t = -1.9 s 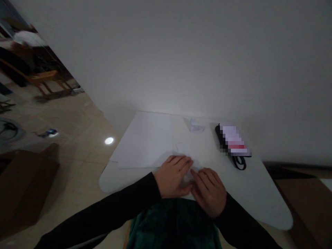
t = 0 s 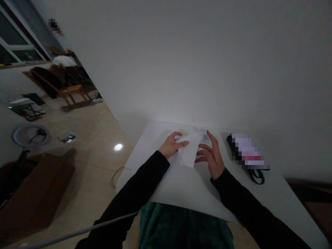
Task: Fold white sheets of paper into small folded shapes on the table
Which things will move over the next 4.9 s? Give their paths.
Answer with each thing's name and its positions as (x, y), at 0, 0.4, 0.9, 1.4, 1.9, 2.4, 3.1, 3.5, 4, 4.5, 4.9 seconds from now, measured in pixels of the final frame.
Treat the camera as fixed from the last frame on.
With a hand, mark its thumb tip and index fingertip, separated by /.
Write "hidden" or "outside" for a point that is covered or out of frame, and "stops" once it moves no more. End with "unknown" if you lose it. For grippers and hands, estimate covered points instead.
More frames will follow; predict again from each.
white paper folded into a hat shape: (190, 148) (186, 155) (188, 155) (197, 141) (198, 139) (201, 138) (200, 136) (195, 136) (194, 137) (193, 138) (193, 143)
left hand: (190, 143)/(183, 136) (189, 153)/(186, 144) (190, 151)/(188, 141) (190, 158)/(194, 144) (189, 143)/(189, 143) (188, 139)/(182, 144) (186, 137)/(178, 139) (196, 141)/(189, 142) (193, 139)/(190, 140) (192, 139)/(187, 139) (193, 140)/(186, 146)
right hand: (200, 150)/(204, 135) (200, 160)/(197, 152) (201, 162)/(197, 156) (210, 146)/(207, 147) (211, 145)/(208, 145) (214, 142)/(216, 144) (213, 142)/(215, 146) (204, 143)/(209, 149) (200, 146)/(206, 151) (199, 148)/(203, 141) (195, 153)/(195, 151)

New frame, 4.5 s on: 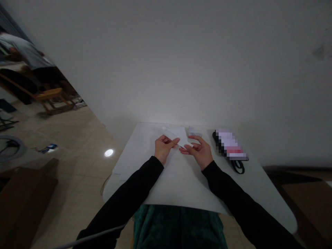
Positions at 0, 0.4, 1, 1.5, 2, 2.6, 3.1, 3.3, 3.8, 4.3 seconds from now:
white paper folded into a hat shape: (180, 137) (180, 142) (184, 148) (183, 151) (183, 147) (177, 150) (175, 150) (174, 149) (180, 146) (180, 146)
left hand: (179, 139)/(175, 139) (179, 139)/(174, 145) (184, 145)/(185, 156) (178, 139)/(176, 152) (175, 138)/(179, 144) (168, 133)/(171, 144) (163, 127)/(163, 140) (163, 126)/(164, 139) (180, 131)/(175, 142) (174, 129)/(179, 136)
right hand: (185, 146)/(189, 139) (181, 152)/(182, 150) (179, 156)/(178, 159) (179, 156)/(176, 161) (182, 152)/(177, 158) (174, 154)/(170, 160) (170, 154)/(167, 162) (173, 151)/(168, 158) (177, 147)/(179, 149) (177, 149)/(179, 150)

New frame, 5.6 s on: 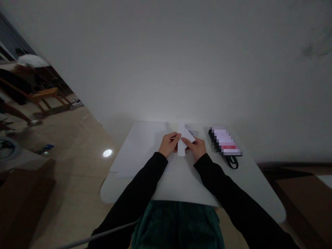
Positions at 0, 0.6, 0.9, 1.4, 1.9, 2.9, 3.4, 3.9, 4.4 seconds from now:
white paper folded into a hat shape: (184, 137) (188, 136) (187, 137) (187, 140) (186, 143) (173, 135) (180, 131) (182, 130) (184, 134)
left hand: (182, 135)/(182, 140) (185, 137)/(184, 144) (184, 136)/(182, 145) (184, 136)/(190, 133) (186, 140)/(191, 135) (175, 136)/(173, 124) (181, 133)/(172, 122) (178, 135)/(173, 124) (182, 140)/(179, 137)
right hand: (182, 139)/(183, 140) (185, 138)/(186, 139) (188, 135)/(188, 136) (190, 134)/(187, 137) (186, 137)/(183, 139) (178, 144)/(182, 140) (188, 136)/(190, 133) (194, 133)/(195, 130) (194, 134)/(194, 129)

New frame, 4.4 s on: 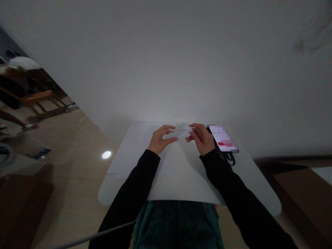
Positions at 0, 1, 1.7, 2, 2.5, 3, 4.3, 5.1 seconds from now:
white paper folded into a hat shape: (180, 133) (177, 131) (179, 131) (178, 132) (174, 132) (177, 131) (179, 132) (173, 133)
left hand: (178, 139)/(175, 136) (168, 132)/(170, 127) (181, 137)/(177, 127) (183, 138)/(177, 128) (180, 136)/(170, 127) (180, 138)/(159, 116) (175, 136)/(171, 135) (181, 135)/(180, 133)
right hand: (191, 132)/(190, 127) (188, 136)/(189, 133) (186, 136)/(190, 136) (186, 136)/(196, 133) (183, 137)/(189, 138) (188, 139)/(190, 137) (193, 131)/(192, 132) (184, 136)/(188, 131)

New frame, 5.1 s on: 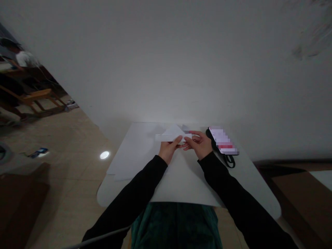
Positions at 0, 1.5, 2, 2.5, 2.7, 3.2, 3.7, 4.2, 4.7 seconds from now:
white paper folded into a hat shape: (174, 134) (178, 134) (179, 131) (180, 132) (180, 131) (182, 132) (183, 134) (180, 134) (180, 133)
left hand: (182, 137)/(180, 135) (185, 140)/(179, 138) (172, 130)/(160, 121) (169, 129)/(168, 130) (168, 130)/(169, 131) (169, 130)/(170, 130) (170, 131)/(170, 131) (167, 128)/(165, 128) (170, 130)/(167, 123)
right hand: (185, 138)/(189, 133) (181, 143)/(184, 137) (183, 140)/(183, 144) (192, 136)/(191, 137) (194, 135)/(191, 134) (198, 134)/(192, 131) (200, 134)/(193, 131) (196, 138)/(188, 135) (197, 137)/(190, 133)

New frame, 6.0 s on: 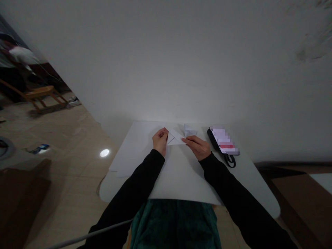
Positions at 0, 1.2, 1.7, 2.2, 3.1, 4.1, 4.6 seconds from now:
white paper folded into a hat shape: (175, 138) (178, 133) (183, 129) (184, 128) (184, 130) (182, 133) (183, 133)
left hand: (168, 129)/(167, 128) (167, 132)/(171, 128) (172, 128)/(168, 126) (173, 129)/(170, 124) (175, 132)/(173, 129) (174, 134)/(173, 135) (172, 134)/(173, 135)
right hand: (188, 143)/(181, 140) (192, 137)/(188, 136) (194, 132)/(193, 132) (194, 132)/(193, 133) (193, 134)/(194, 136) (189, 137)/(188, 138) (192, 135)/(191, 140)

